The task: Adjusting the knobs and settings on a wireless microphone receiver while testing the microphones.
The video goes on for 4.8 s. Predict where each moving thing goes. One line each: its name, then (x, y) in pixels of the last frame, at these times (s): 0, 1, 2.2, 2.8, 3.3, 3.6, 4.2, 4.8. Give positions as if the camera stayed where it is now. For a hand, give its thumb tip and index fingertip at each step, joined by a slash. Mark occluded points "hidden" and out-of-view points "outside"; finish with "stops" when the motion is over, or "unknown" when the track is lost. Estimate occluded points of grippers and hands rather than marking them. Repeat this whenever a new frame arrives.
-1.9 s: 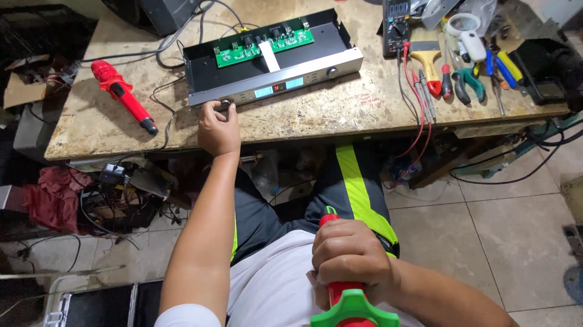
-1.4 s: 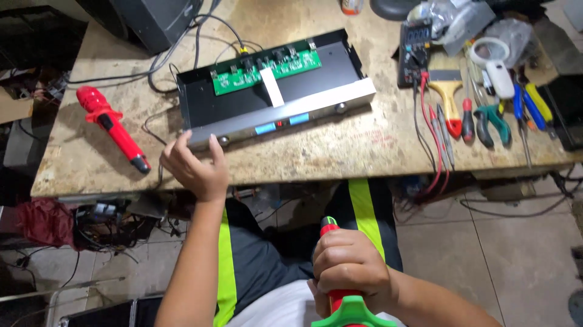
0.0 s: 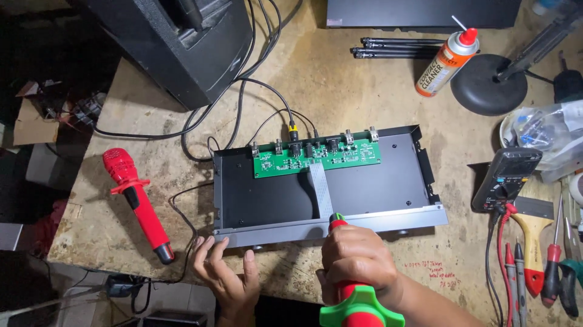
red microphone with green ring: (355, 291) (451, 182) (436, 161) (447, 218) (399, 302) (406, 298) (399, 299) (398, 291)
left hand: (245, 254)/(225, 241) (266, 248)/(248, 254) (260, 246)/(249, 254) (265, 248)/(251, 256) stops
right hand: (318, 264)/(331, 274) (421, 165)/(440, 169) (430, 147)/(430, 151) (404, 187)/(418, 201) (353, 273)/(366, 281) (362, 267)/(375, 275) (354, 271)/(368, 279) (355, 261)/(366, 270)

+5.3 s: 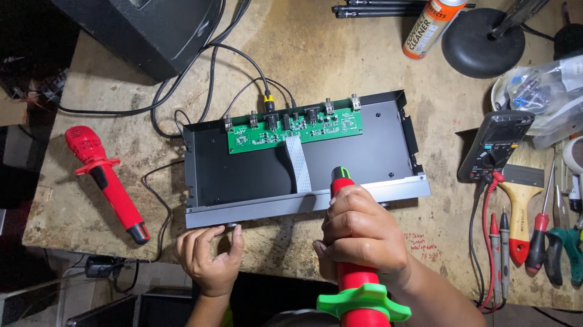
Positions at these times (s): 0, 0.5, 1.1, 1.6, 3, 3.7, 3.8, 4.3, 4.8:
red microphone with green ring: (358, 271) outside outside outside (388, 128) (399, 122) stops
right hand: (311, 239)/(324, 248) (253, 314)/(264, 323) outside outside (388, 136)/(378, 121) (399, 136)/(394, 103) stops

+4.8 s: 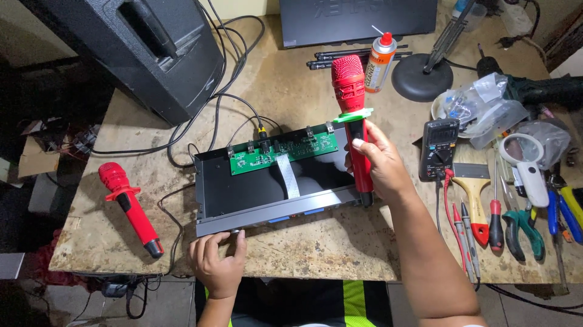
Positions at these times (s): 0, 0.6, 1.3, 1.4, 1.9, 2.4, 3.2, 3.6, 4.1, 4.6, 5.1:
red microphone with green ring: (356, 133) (354, 133) (355, 136) (356, 136) (361, 133) (338, 86) (308, 77) (307, 85) (300, 71) (207, 179) (144, 205)
red microphone with red ring: (130, 209) (130, 209) (130, 209) (130, 209) (130, 209) (130, 209) (130, 209) (130, 209) (130, 209) (135, 208) (76, 280)
left hand: (239, 231)/(228, 237) (239, 231)/(228, 237) (239, 231)/(228, 237) (239, 231)/(228, 237) (240, 231)/(229, 239) (239, 233)/(226, 238) (234, 233)/(225, 239) (233, 232)/(223, 238) (224, 235)/(217, 238) (154, 210)/(132, 212) (98, 277)/(80, 274)
right hand: (357, 141)/(354, 119) (355, 142)/(351, 121) (351, 152)/(347, 127) (351, 152)/(347, 127) (356, 149)/(354, 129) (327, 103)/(334, 89) (306, 91)/(309, 72) (306, 98)/(306, 82) (298, 84)/(297, 64) (198, 191)/(205, 172) (131, 216)/(147, 202)

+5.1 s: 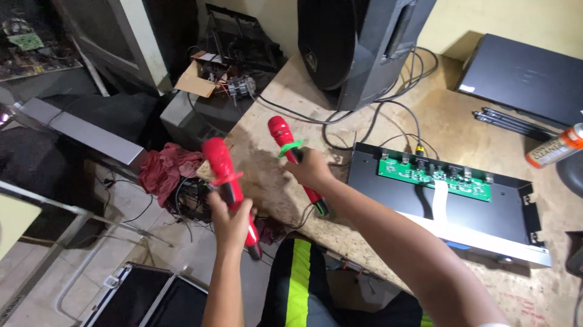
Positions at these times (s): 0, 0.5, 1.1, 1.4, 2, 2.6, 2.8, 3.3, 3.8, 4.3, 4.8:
red microphone with green ring: (298, 163) (269, 161) (275, 160) stops
red microphone with red ring: (231, 195) (225, 234) (351, 179) (386, 135) (398, 149) (395, 151) (395, 150) (435, 205) (409, 219) stops
black audio cable with yellow-banded plug: (420, 149) (420, 149) (420, 149) (411, 151) (406, 150) (411, 148) (425, 139) (469, 155) (460, 155) (453, 156) (453, 157)
left hand: (248, 202)/(230, 192) (241, 239)/(229, 227) (363, 188)/(346, 181) (402, 139)/(385, 125) (412, 152)/(393, 138) (410, 152)/(390, 141) (410, 152)/(390, 140) (438, 217)/(425, 201) (419, 233)/(399, 220) (416, 233)/(395, 219) (414, 233)/(392, 218)
right hand: (286, 167)/(296, 161) (260, 165)/(272, 161) (421, 142)/(430, 134) (407, 155)/(415, 131) (399, 155)/(409, 136) (404, 152)/(415, 136) (412, 144)/(424, 134) (462, 150)/(463, 150) (453, 155)/(449, 151) (446, 153)/(445, 152) (444, 152)/(443, 153)

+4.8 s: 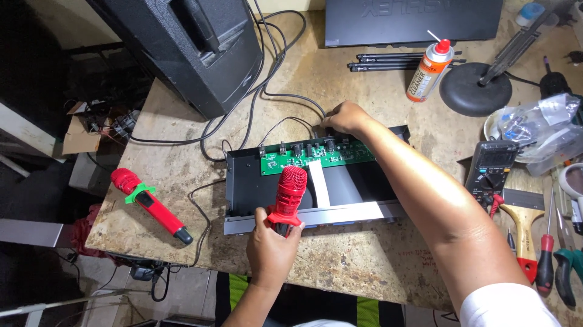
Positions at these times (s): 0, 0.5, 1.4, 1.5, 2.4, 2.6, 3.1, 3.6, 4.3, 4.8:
red microphone with red ring: (286, 215) (286, 214) (287, 213) (277, 223) outside outside outside outside (313, 294) (328, 282)
left hand: (302, 225)/(274, 220) (303, 226)/(276, 217) (300, 227)/(275, 218) (292, 235)/(270, 232) outside outside outside outside (331, 322)/(329, 321) (319, 287)/(320, 270)
right hand: (320, 124)/(323, 124) (320, 125)/(323, 122) (320, 116)/(330, 115) (330, 100)/(340, 101) (337, 246)/(349, 224) (363, 253)/(376, 239) (393, 231)/(418, 209) (400, 231)/(417, 228) outside/(333, 289) (335, 305)/(322, 293)

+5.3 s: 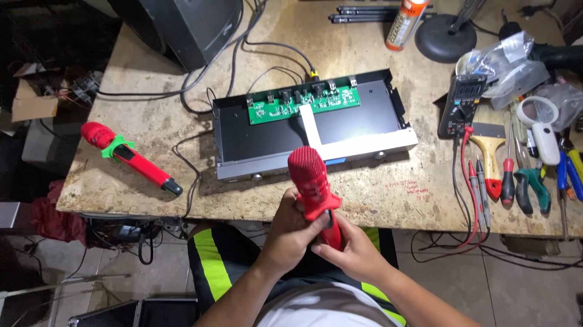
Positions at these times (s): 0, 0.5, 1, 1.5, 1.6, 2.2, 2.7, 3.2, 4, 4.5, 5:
red microphone with red ring: (321, 204) (344, 270) (336, 262) (333, 256) (333, 254) (351, 259) (378, 273) (369, 268) (354, 265) (350, 265) (349, 263)
left hand: (329, 218)/(318, 202) (367, 282)/(364, 256) (378, 279)/(357, 271) (366, 270)/(360, 265) (375, 273)/(360, 263) (383, 271)/(376, 270) (419, 295)/(401, 283) (409, 285)/(394, 277) (402, 282)/(375, 275) stops
right hand: (317, 246)/(317, 220) (326, 224)/(319, 229) (399, 127)/(387, 125) (415, 125)/(394, 125) (414, 125)/(394, 124) (397, 131)/(395, 127) (388, 146)/(390, 137) (383, 147)/(386, 139) stops

